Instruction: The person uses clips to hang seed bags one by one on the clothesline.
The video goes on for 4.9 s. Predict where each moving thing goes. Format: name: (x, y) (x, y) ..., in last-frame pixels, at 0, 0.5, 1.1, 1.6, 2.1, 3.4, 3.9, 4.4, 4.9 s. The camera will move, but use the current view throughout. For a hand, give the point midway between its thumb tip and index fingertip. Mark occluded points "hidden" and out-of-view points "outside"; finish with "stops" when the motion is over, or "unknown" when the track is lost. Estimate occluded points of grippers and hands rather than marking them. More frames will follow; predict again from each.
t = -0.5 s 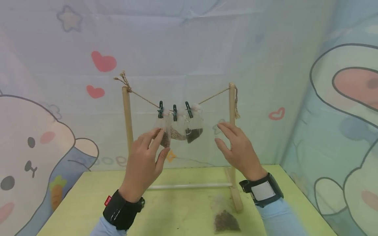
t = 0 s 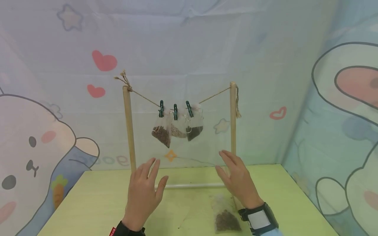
dark green plastic clip: (141, 201) (141, 201) (141, 201) (141, 201) (142, 202) (174, 202) (188, 210) (187, 200) (186, 200)
left hand: (171, 163) (175, 179) (161, 180) (147, 190) (149, 197) (175, 198) (188, 205) (190, 190) (190, 190)
right hand: (221, 157) (221, 172) (211, 180) (197, 188) (188, 199) (192, 194) (191, 206) (190, 199) (190, 199)

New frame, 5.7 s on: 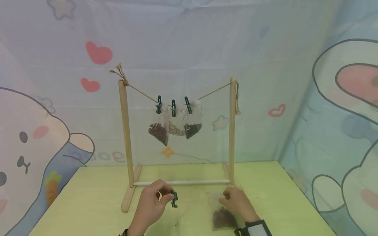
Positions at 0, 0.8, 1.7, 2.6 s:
dark green plastic clip: (174, 199) (174, 200) (191, 167) (198, 101)
translucent bag of dark brown seeds: (222, 212) (221, 213) (222, 187) (216, 134)
left hand: (181, 189) (181, 191) (195, 159) (201, 99)
right hand: (224, 191) (222, 195) (227, 176) (224, 124)

